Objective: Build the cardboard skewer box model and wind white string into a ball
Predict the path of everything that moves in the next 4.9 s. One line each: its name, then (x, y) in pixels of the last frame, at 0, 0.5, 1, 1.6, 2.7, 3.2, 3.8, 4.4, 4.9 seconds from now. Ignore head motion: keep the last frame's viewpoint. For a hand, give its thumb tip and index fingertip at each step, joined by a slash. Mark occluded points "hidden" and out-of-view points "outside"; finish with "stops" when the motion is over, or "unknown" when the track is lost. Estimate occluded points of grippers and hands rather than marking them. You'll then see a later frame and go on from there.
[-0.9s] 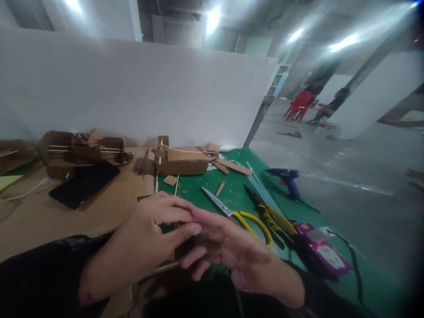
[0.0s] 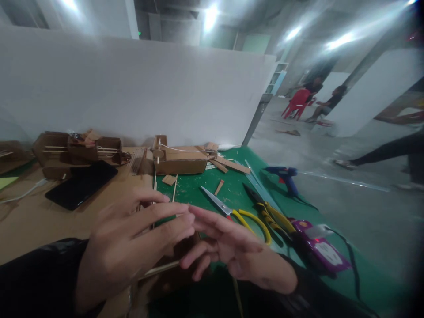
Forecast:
left hand: (180, 227)/(191, 222) (191, 232)/(197, 226) (183, 216)/(183, 227) (179, 213)/(173, 230) (181, 222)/(175, 234) (177, 219)/(166, 238) (172, 219)/(160, 233) (166, 221)/(154, 234) (173, 233)/(166, 237)
right hand: (229, 271)/(191, 209) (221, 287)/(190, 221) (228, 301)/(176, 228) (226, 295)/(181, 224) (214, 260)/(188, 257) (208, 277)/(179, 274) (213, 276)/(182, 269) (217, 266)/(198, 237) (215, 263)/(195, 233)

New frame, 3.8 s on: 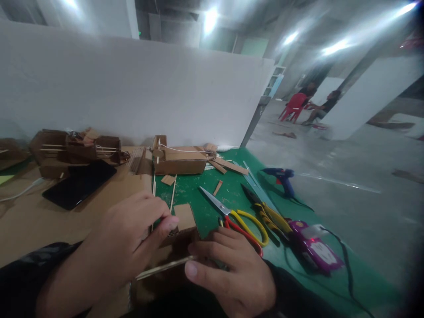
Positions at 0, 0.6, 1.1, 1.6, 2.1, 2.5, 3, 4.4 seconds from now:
left hand: (173, 218)/(161, 233) (167, 220)/(155, 233) (174, 232)/(166, 236) (173, 234)/(184, 237) (175, 226)/(177, 225) (172, 226)/(160, 236) (174, 230)/(181, 225) (68, 102)/(81, 103)
right hand: (213, 275)/(183, 267) (216, 265)/(199, 235) (215, 262)/(196, 232) (215, 265)/(194, 234) (216, 264)/(194, 232) (215, 261)/(195, 230) (217, 256)/(197, 228) (202, 234)/(188, 213)

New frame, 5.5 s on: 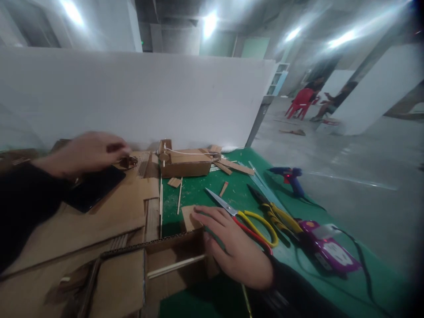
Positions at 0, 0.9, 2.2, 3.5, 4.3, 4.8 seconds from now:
left hand: (133, 154)/(127, 156) (188, 220)/(192, 206) (191, 220)/(193, 212) (191, 218)/(194, 211) (189, 219)/(197, 210) (189, 218)/(197, 209)
right hand: (210, 233)/(191, 216) (209, 233)/(193, 214) (208, 235)/(194, 224) (208, 235)/(191, 225) (338, 215)/(327, 226) (278, 179)/(279, 182)

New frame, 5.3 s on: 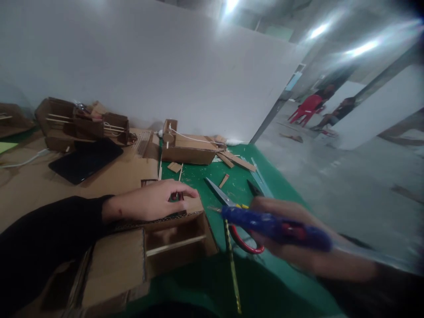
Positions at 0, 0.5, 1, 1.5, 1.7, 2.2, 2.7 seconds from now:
blue hot glue gun: (282, 230) (236, 218) (231, 216) (231, 216) (231, 215) (233, 216) (235, 216)
right hand: (266, 235)/(260, 218) (232, 228)/(240, 229) (229, 225)/(241, 228) (230, 225)/(243, 230) (229, 222)/(242, 228) (232, 225)/(239, 227) (234, 226)/(242, 227)

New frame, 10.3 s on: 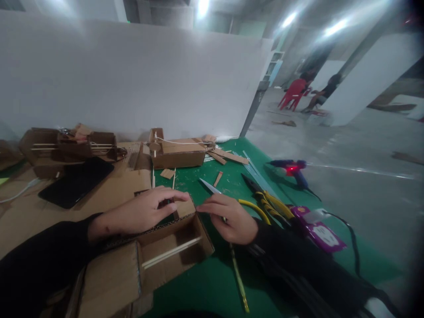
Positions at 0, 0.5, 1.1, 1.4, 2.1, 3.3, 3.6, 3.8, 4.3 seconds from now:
right hand: (213, 212)/(195, 212) (215, 214)/(198, 217) (214, 216)/(200, 218) (215, 216)/(201, 219) (209, 215)/(201, 214) (203, 213)/(199, 215) (203, 213)/(199, 215) (204, 213)/(200, 216) (208, 211)/(204, 213)

